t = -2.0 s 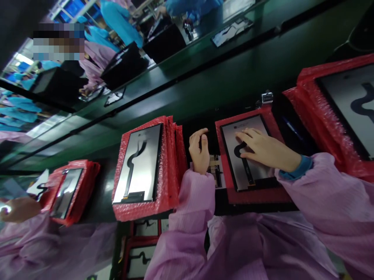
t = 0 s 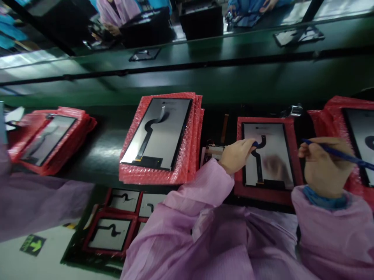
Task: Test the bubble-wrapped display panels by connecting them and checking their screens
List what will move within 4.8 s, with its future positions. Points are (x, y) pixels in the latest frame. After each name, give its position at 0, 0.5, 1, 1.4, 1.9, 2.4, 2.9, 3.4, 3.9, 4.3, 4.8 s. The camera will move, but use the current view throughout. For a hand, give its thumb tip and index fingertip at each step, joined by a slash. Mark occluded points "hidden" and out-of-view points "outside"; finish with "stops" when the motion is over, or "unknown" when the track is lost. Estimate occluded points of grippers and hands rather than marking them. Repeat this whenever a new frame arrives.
blue pen: (339, 154) (299, 182) (305, 185) outside outside outside (341, 177) (297, 167) (291, 120) (297, 130) (304, 140)
blue pen cap: (255, 144) (253, 144) (253, 145) (252, 146) (251, 148) (256, 152) (268, 163) (265, 165) (290, 110) hidden hidden
orange test ribbon cable: (225, 128) (225, 128) (225, 128) (225, 128) (225, 128) (225, 128) (225, 128) (225, 128) (225, 128) (221, 120) (224, 115)
left hand: (255, 146)/(256, 144) (254, 147)/(257, 145) (253, 148)/(257, 146) (252, 148)/(254, 145) (253, 149)/(254, 147) (262, 153)/(262, 152) (271, 162)/(269, 168) (269, 159)/(260, 171) (234, 132)/(231, 126) (223, 136)/(221, 124) (231, 123)/(225, 119)
right hand: (306, 143)/(309, 145) (272, 170)/(277, 185) (277, 171)/(282, 184) outside outside outside (307, 157)/(305, 170) (268, 154)/(260, 159) (286, 130)/(282, 128) (292, 137)/(293, 132) (251, 160)/(255, 138)

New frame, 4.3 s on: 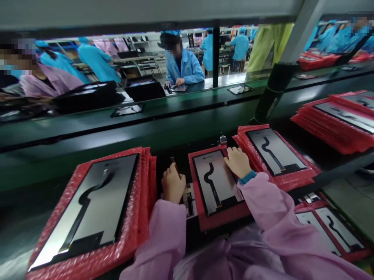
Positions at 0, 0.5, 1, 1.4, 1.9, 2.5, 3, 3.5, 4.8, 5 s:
blue pen: (227, 152) (236, 157) stops
orange test ribbon cable: (173, 161) (171, 158) (175, 162) (183, 164) (196, 171) (198, 174) (198, 175) (199, 174) (183, 172) (183, 172)
left hand: (179, 174)/(175, 164) (179, 163)/(175, 161) (178, 162)/(179, 160) (184, 164)/(188, 164) (194, 171)/(197, 174) (197, 175)/(198, 181) (196, 175)/(198, 181) (198, 176)/(198, 182) (188, 213)/(189, 200) (188, 215)/(191, 200)
right hand: (227, 158)/(227, 154) (208, 187)/(206, 166) (208, 183)/(203, 165) (202, 178)/(203, 152) (199, 179)/(207, 182) (201, 176)/(204, 180) (200, 176)/(203, 180) (201, 176)/(205, 181) (205, 165)/(202, 166) (206, 164)/(204, 164)

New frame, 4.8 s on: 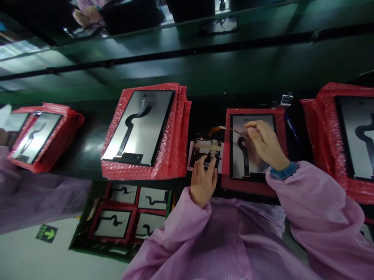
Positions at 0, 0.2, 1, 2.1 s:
display panel with black flex cable: (253, 148) (253, 148) (254, 148) (215, 142)
left hand: (213, 169)/(217, 158) (212, 170)/(219, 159) (230, 175)/(237, 167) (200, 131)/(209, 123)
right hand: (250, 129)/(244, 129) (253, 128)/(248, 128) (272, 167)/(278, 156) (235, 159)/(238, 145)

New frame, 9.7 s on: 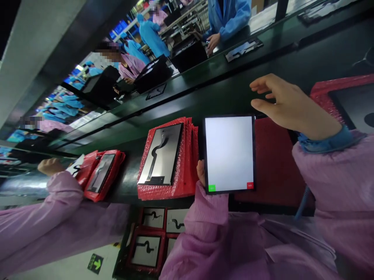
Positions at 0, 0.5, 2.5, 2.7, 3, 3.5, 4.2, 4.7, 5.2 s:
display panel with black flex cable: (230, 154) (244, 153) (264, 154) (263, 155) (260, 158) stops
red bubble-wrap sleeve: (275, 163) (275, 163) (275, 163) (275, 163) (275, 163) (275, 163) (275, 163) (275, 163) (261, 162)
orange test ribbon cable: hidden hidden (220, 144) (220, 144) (220, 144) (234, 150) hidden hidden (218, 139)
left hand: (201, 163)/(216, 147) (240, 146)/(247, 139) (238, 189)/(238, 171) (239, 190)/(243, 176) (241, 188)/(244, 179) (234, 153)/(235, 155) (237, 151)/(238, 151) (224, 145)/(226, 145) (241, 163)/(243, 150)
right hand: (252, 102)/(248, 90) (233, 116)/(238, 107) (273, 127)/(270, 117) (273, 127)/(273, 118) (245, 137)/(241, 138) (239, 154)/(240, 156) (241, 156)/(241, 158) unknown

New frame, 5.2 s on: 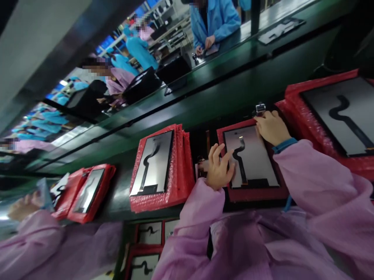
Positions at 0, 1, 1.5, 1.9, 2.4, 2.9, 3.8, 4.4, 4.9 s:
display panel with black flex cable: (250, 157) (243, 156) (190, 161) (149, 165) (148, 165) (148, 165) (148, 165) (155, 165) (169, 155)
red bubble-wrap sleeve: (252, 160) (242, 156) (191, 164) (151, 170) (151, 169) (151, 169) (151, 169) (158, 169) (172, 157)
stack of bubble-wrapped panels: (160, 168) (160, 168) (160, 168) (160, 168) (160, 168) (160, 168) (162, 174) (167, 175) (179, 162)
left hand: (232, 163)/(232, 150) (223, 166)/(218, 159) unknown
right hand: (257, 123)/(254, 121) (265, 107)/(269, 107) (244, 121)/(240, 126) (240, 128)/(237, 133) (235, 144)/(234, 144) (233, 153)/(233, 151) (181, 180)/(182, 185) (176, 165)/(181, 166) (188, 157)/(192, 154)

